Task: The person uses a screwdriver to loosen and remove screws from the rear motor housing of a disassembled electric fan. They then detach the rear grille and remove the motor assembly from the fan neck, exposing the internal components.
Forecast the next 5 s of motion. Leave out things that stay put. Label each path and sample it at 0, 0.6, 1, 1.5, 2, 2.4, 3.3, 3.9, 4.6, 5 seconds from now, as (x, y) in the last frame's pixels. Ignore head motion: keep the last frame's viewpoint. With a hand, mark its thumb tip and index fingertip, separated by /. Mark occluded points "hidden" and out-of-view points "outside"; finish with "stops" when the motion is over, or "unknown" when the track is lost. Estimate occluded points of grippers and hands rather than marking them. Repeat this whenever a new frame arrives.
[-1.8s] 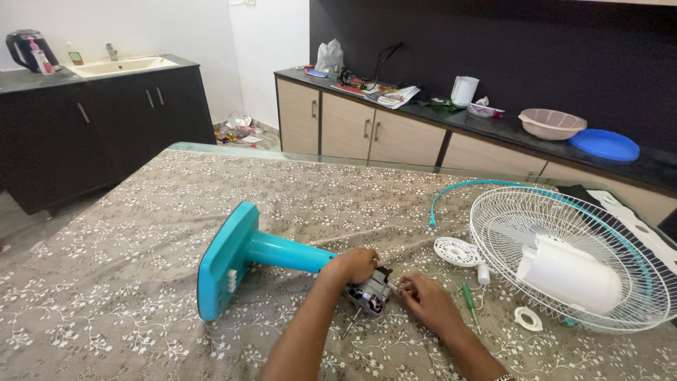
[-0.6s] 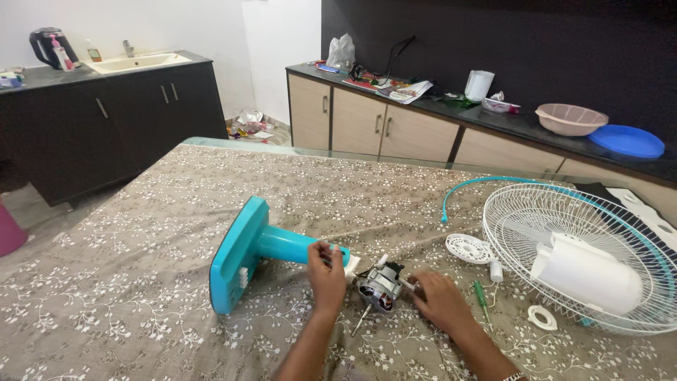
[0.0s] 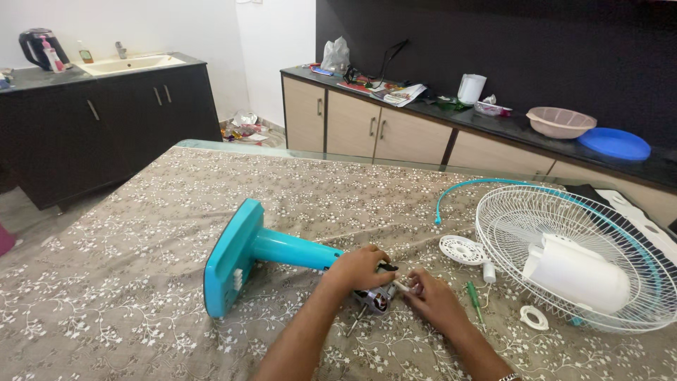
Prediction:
small white plastic knob pin: (402, 287) (402, 287) (403, 286) (402, 286) (403, 287) (403, 287) (403, 286) (405, 287) (404, 288) (424, 279)
right hand: (404, 294)/(411, 277) (409, 290)/(413, 274) (411, 287)/(413, 274) (410, 288)/(412, 274) (406, 298)/(412, 274) (404, 298)/(411, 274) (404, 289)/(410, 277) (405, 295)/(413, 274) (403, 299)/(410, 280) (423, 284)/(421, 269)

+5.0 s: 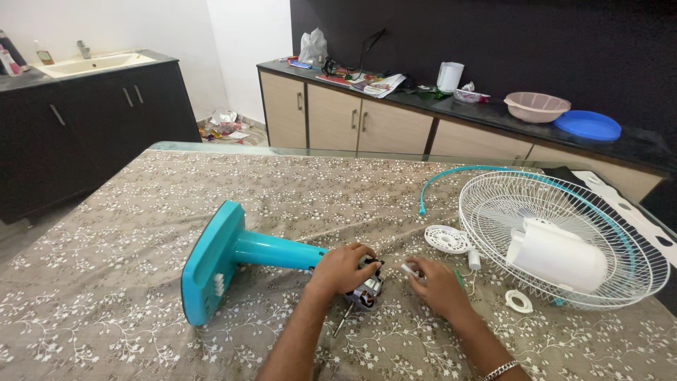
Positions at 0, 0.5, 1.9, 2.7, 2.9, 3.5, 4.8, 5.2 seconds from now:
teal fan stand with attached motor: (263, 251) (264, 250) (265, 248) (264, 248) (265, 248) (262, 245) (289, 284) (290, 286)
small white plastic knob pin: (410, 272) (480, 271) hidden (484, 284) stops
left hand: (377, 266)/(371, 256) (378, 265)/(372, 256) (287, 254)/(276, 260) (305, 258)/(293, 251) (305, 277)/(292, 256) (293, 273)/(291, 257) (347, 287)/(323, 241) (356, 275)/(339, 239)
right hand: (410, 277)/(407, 262) (473, 273)/(472, 267) (428, 265)/(432, 265) (370, 259)/(371, 269) (370, 260)/(370, 270) (376, 270)/(371, 273) (382, 271)/(383, 243) (401, 263)/(404, 232)

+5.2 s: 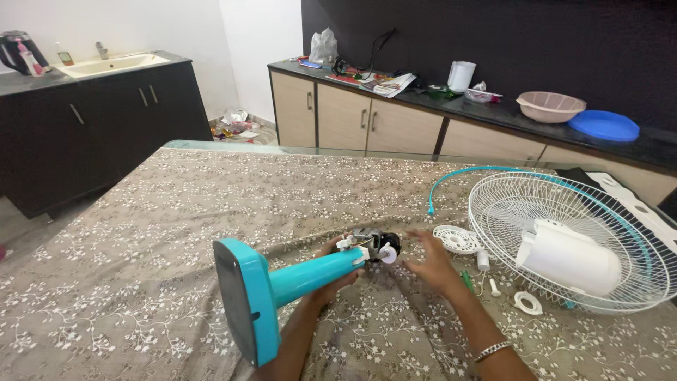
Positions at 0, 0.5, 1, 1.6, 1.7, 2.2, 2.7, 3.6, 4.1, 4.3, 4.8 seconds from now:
teal fan stand with attached motor: (295, 282) (297, 272) (303, 285) (301, 286) (302, 287) (313, 296) stops
green-handled screwdriver: (468, 283) (463, 278) (434, 236) (404, 258) (402, 259) (391, 270) (391, 271) (391, 270) (387, 266) (384, 259) (382, 264)
left hand: (361, 272)/(344, 236) (363, 264)/(346, 230) (370, 266)/(353, 233) (367, 267)/(355, 237) (370, 266)/(355, 235) (376, 268)/(360, 236) (375, 269)/(359, 236) (369, 261)/(358, 236) (377, 271)/(364, 238) stops
right hand: (405, 262)/(409, 231) (457, 283)/(466, 272) (440, 243)/(441, 233) (405, 263)/(412, 254) (403, 265)/(410, 256) (394, 271)/(396, 263) (396, 272)/(395, 264) (394, 272)/(396, 263) (390, 274)/(386, 266) (394, 274)/(384, 265) (389, 281)/(385, 274)

